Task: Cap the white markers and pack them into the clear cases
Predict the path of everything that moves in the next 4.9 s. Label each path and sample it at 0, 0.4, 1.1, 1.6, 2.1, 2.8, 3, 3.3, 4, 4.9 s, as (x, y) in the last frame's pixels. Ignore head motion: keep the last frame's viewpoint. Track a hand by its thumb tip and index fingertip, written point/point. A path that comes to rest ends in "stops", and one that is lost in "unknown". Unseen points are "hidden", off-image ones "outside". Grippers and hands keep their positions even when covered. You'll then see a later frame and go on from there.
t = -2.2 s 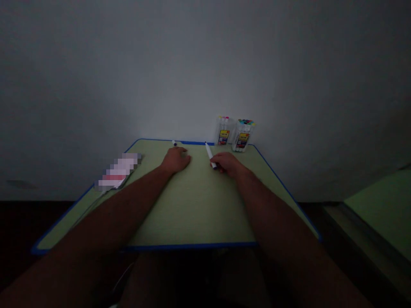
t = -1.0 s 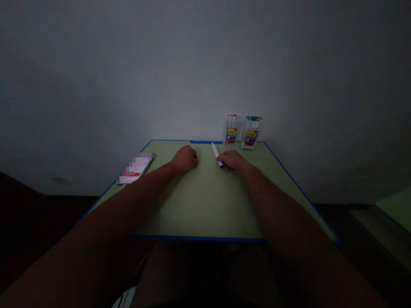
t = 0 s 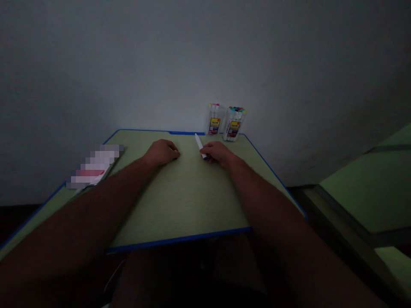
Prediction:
white and purple marker cap: hidden (176, 155) (180, 155) (181, 156) (180, 155) (173, 150) (172, 148) (171, 148) (173, 148) hidden
left hand: (177, 155)/(177, 154) (180, 151)/(179, 153) (183, 151)/(182, 153) (184, 151)/(182, 152) (183, 152)/(182, 152) (174, 148)/(174, 146) (173, 147)/(172, 145) (174, 147)/(171, 145) (175, 147)/(174, 146) (179, 150)/(177, 149)
right hand: (200, 152)/(202, 152) (200, 151)/(202, 152) (195, 150)/(197, 150) (194, 151)/(197, 151) (194, 151)/(197, 151) (201, 149)/(201, 149) (203, 147)/(203, 148) (205, 145)/(207, 145) (206, 144)/(208, 145) (203, 146)/(205, 147)

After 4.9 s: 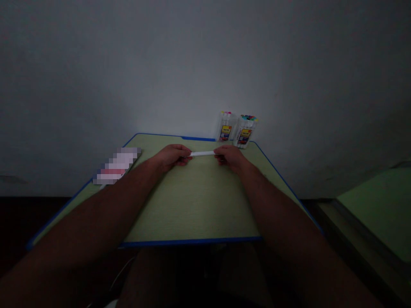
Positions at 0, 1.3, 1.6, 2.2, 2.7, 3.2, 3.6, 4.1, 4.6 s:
left hand: (191, 154)/(190, 153) (191, 154)/(190, 153) (186, 151)/(188, 149) (185, 151)/(188, 148) (188, 147)/(185, 148) (197, 149)/(194, 143) (197, 150)/(195, 144) (192, 148)/(192, 143) (190, 148)/(190, 143)
right hand: (214, 152)/(216, 153) (213, 152)/(215, 153) (207, 154)/(208, 147) (203, 155)/(201, 147) (209, 153)/(208, 150) (213, 154)/(212, 151) (214, 155)/(212, 151) (213, 154)/(212, 151) (214, 149)/(214, 147)

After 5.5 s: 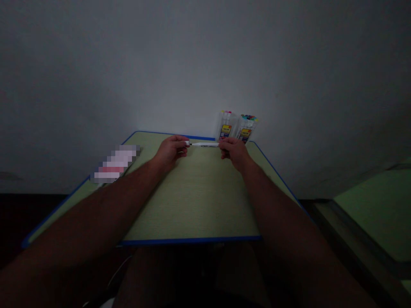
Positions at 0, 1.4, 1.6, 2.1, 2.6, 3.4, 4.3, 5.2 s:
left hand: (189, 144)/(187, 141) (193, 151)/(192, 145) (193, 151)/(192, 145) (191, 146)/(191, 145) (192, 148)/(192, 145) (193, 152)/(192, 146) (192, 148)/(192, 146) (191, 147)/(191, 145)

